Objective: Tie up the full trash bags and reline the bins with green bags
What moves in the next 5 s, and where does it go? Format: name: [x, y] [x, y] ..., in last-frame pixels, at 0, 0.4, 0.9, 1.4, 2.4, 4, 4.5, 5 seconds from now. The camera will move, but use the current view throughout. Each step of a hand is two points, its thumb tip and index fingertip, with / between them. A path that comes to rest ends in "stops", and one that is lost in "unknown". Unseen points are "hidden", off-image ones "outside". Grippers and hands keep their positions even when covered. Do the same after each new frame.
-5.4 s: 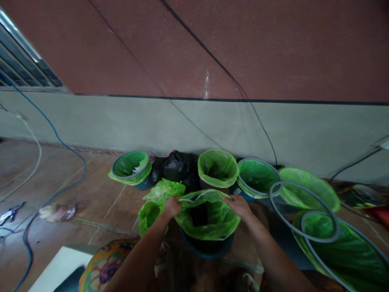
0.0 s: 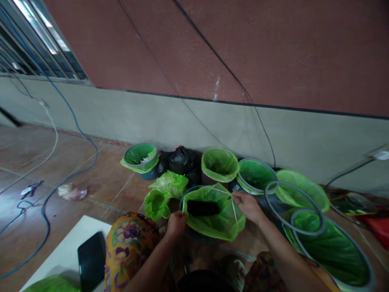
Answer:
filled green drawstring trash bag: [211, 213] [211, 212] [208, 219] [207, 218] [199, 208] stops
left hand: [186, 217]/[188, 221] [188, 200]/[189, 205] [206, 189]/[206, 189] [211, 179]/[214, 183] [209, 195]/[210, 197] [204, 192]/[203, 191] [203, 191]/[199, 193] [203, 182]/[203, 188]
right hand: [234, 198]/[230, 198] [233, 189]/[229, 189] [222, 179]/[219, 177] unknown

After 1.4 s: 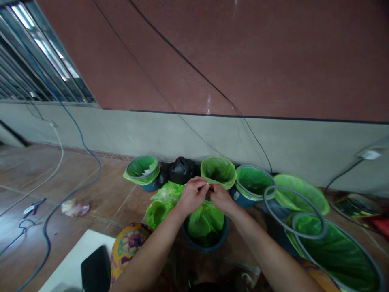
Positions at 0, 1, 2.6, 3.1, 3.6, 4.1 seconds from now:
filled green drawstring trash bag: [205, 222] [198, 215] [199, 219] [201, 218] [198, 216] [196, 216]
left hand: [207, 186]/[210, 189] [208, 202]/[209, 204] [204, 200]/[203, 199] [202, 199]/[199, 201] [202, 190]/[202, 196] [205, 195]/[206, 199]

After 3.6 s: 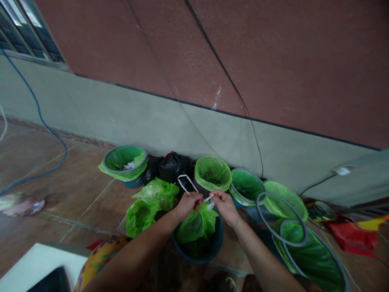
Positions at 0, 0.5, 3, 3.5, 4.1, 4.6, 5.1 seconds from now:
filled green drawstring trash bag: [197, 227] [196, 228] [195, 235] [200, 219] [165, 160] [160, 168] [164, 171]
right hand: [211, 197]/[209, 197] [212, 185]/[206, 181] [195, 233]/[191, 228] [203, 186]/[198, 188] [174, 154]/[172, 154] [164, 183]/[161, 171] [173, 188]/[171, 179]

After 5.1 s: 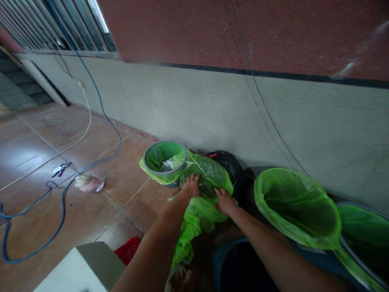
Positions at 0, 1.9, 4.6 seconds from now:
filled green drawstring trash bag: [207, 177] [226, 215] [226, 215]
empty green bin liner: [188, 231] hidden outside
right hand: [218, 206]/[215, 190] outside outside

